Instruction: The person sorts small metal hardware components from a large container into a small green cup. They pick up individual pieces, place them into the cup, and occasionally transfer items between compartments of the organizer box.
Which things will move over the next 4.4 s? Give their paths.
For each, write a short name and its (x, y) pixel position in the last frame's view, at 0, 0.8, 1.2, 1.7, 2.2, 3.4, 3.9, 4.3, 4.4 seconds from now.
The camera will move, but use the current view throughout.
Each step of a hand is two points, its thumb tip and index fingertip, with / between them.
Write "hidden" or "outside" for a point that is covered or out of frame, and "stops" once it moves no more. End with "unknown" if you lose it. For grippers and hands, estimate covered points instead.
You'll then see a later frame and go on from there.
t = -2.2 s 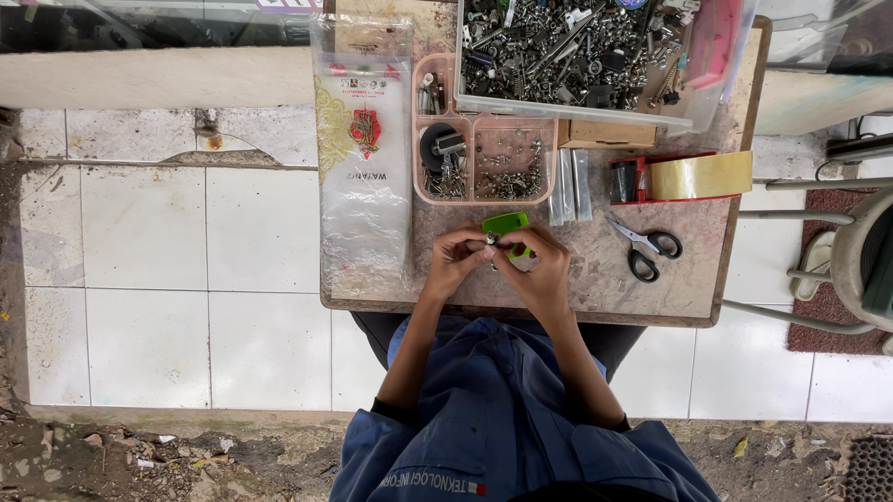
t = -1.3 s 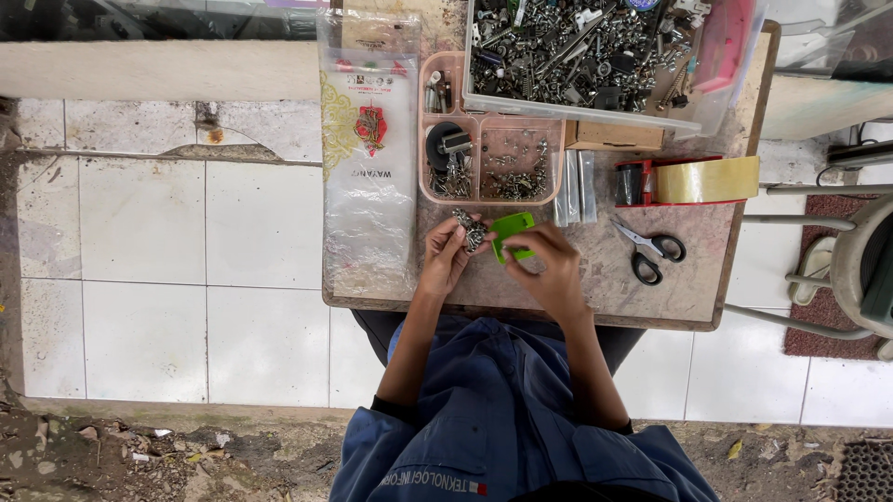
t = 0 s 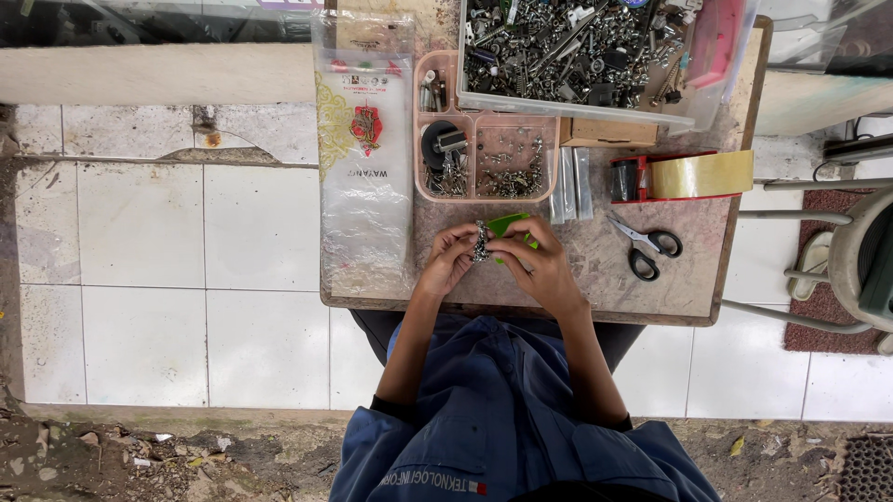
left hand: (481, 234)/(483, 227) (485, 232)/(488, 228) (493, 244)/(498, 239) (490, 242)/(495, 239) (492, 241)/(497, 236) (489, 243)/(493, 235) (494, 247)/(499, 241) (495, 247)/(501, 240) (489, 238)/(493, 233)
right hand: (496, 246)/(484, 243) (524, 239)/(516, 236) (504, 242)/(502, 236) (509, 242)/(507, 242) (518, 238)/(513, 229) (515, 239)/(512, 230) (510, 244)/(501, 232) (507, 244)/(506, 242) (519, 240)/(518, 238)

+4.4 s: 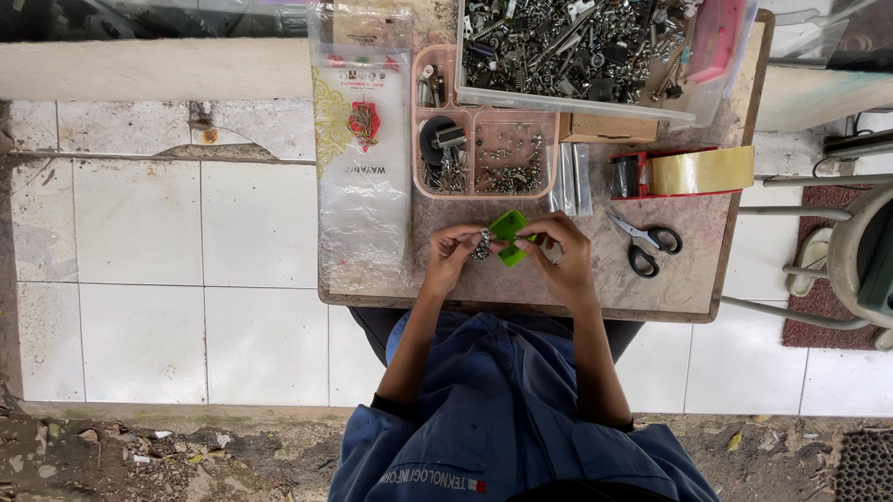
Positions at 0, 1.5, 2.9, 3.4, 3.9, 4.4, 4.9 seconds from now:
right hand: (520, 237)/(519, 235) (508, 243)/(505, 244) (504, 242)/(502, 243) (515, 234)/(510, 232) (518, 241)/(516, 234) (502, 249)/(497, 250) (501, 244)/(498, 244)

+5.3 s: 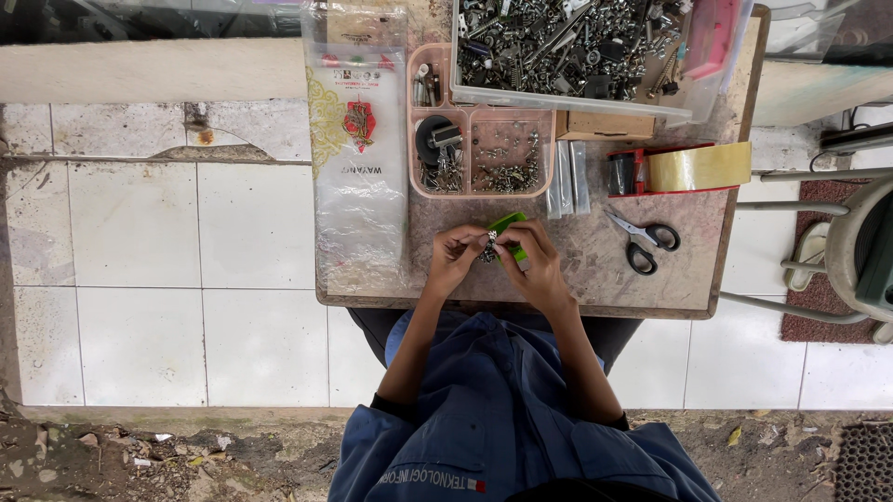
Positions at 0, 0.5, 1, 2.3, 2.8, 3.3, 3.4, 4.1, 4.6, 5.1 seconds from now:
clump of small metal screws: (488, 248) (488, 248) (486, 250) (488, 248) (494, 248) (491, 250) (486, 251) (452, 232) (470, 244) (479, 252)
left hand: (487, 235)/(495, 235) (486, 235)/(494, 235) (487, 234)/(496, 241) (489, 235)/(495, 234) (489, 242)/(498, 242) (488, 239)/(496, 243) (483, 238)/(489, 241) (445, 220)/(451, 216) (465, 230)/(470, 223) (479, 236)/(479, 231)
right hand: (500, 241)/(498, 241) (511, 235)/(508, 229) (493, 237)/(496, 235) (523, 231)/(517, 229) (494, 244)/(502, 237) (507, 238)/(506, 235) (509, 239)/(509, 238) (522, 267)/(528, 262) (503, 246)/(495, 239) (501, 244)/(493, 247)

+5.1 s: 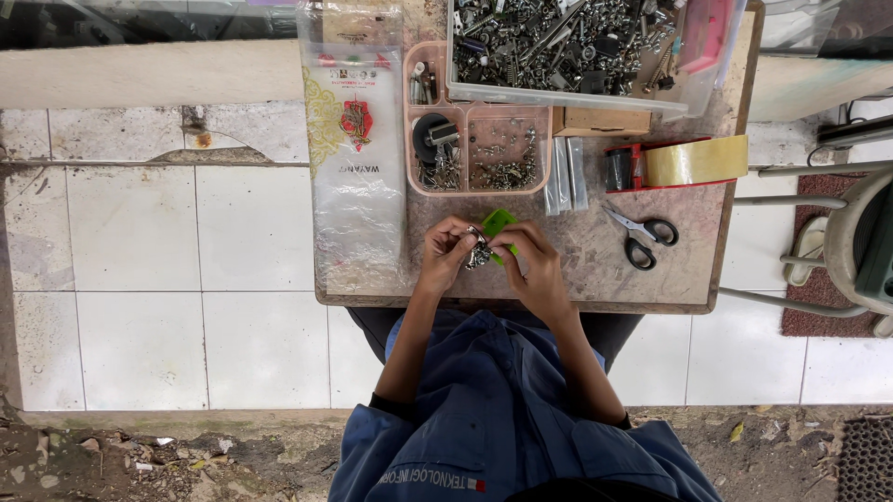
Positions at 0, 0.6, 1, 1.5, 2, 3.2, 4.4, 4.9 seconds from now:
right hand: (499, 241)/(491, 244) (511, 237)/(505, 232) (482, 251)/(494, 247) (506, 238)/(502, 231) (485, 252)/(497, 244) (502, 241)/(502, 239) (501, 250)/(491, 239) (501, 248)/(492, 247)

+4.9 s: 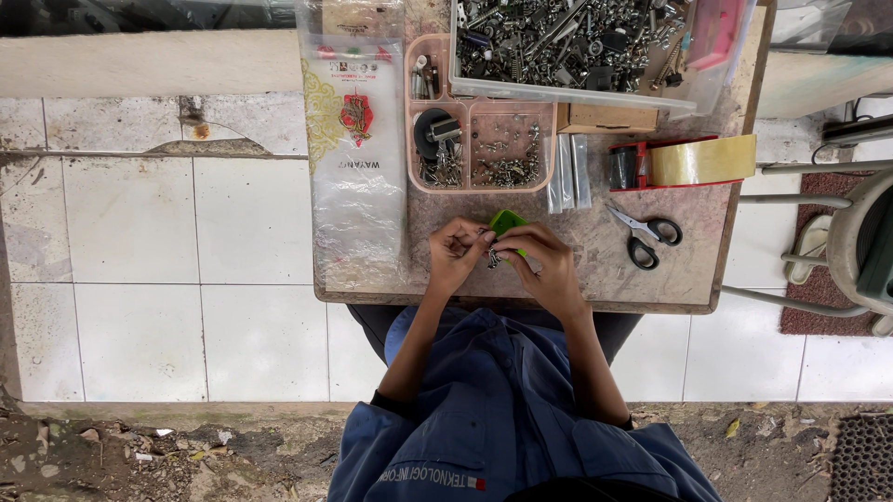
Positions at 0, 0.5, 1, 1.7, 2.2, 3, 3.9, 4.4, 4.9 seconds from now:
right hand: (503, 247)/(493, 246) (520, 236)/(511, 234) (501, 244)/(501, 240) (517, 232)/(516, 233) (503, 251)/(500, 244) (518, 241)/(517, 238) (509, 248)/(503, 251) (513, 245)/(511, 245) (510, 251)/(504, 253)

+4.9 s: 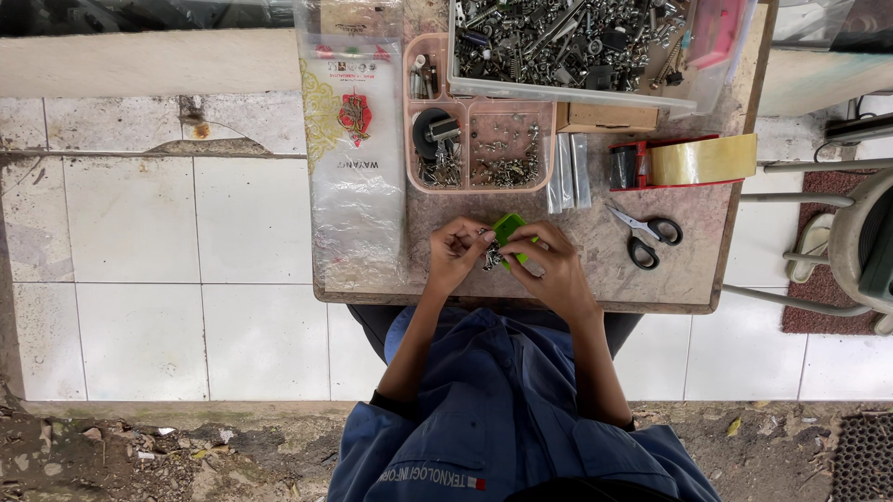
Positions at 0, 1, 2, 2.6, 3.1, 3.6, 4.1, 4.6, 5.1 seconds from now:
small green cup: (513, 237) (516, 240) (509, 243) (509, 241) (504, 247) (512, 248) (510, 238) (496, 215) (515, 229)
clump of small metal screws: (493, 255) (488, 249) (479, 230) (478, 232) (479, 229) (485, 231) (485, 231) (470, 225) (470, 250)
left hand: (491, 234)/(489, 230) (484, 227)/(483, 226) (466, 221)/(462, 224) (469, 221)/(466, 224) (469, 216)/(467, 224) (472, 216)/(466, 234) (473, 216)/(469, 225) (451, 218)/(450, 219) (454, 236)/(453, 237)
right hand: (508, 251)/(502, 254) (508, 254)/(509, 258) (489, 240)/(489, 227) (492, 233)/(489, 229) (489, 232)/(489, 231) (513, 229)/(512, 231) (511, 247)/(511, 244) (506, 219)/(496, 212) (480, 266)/(481, 250)

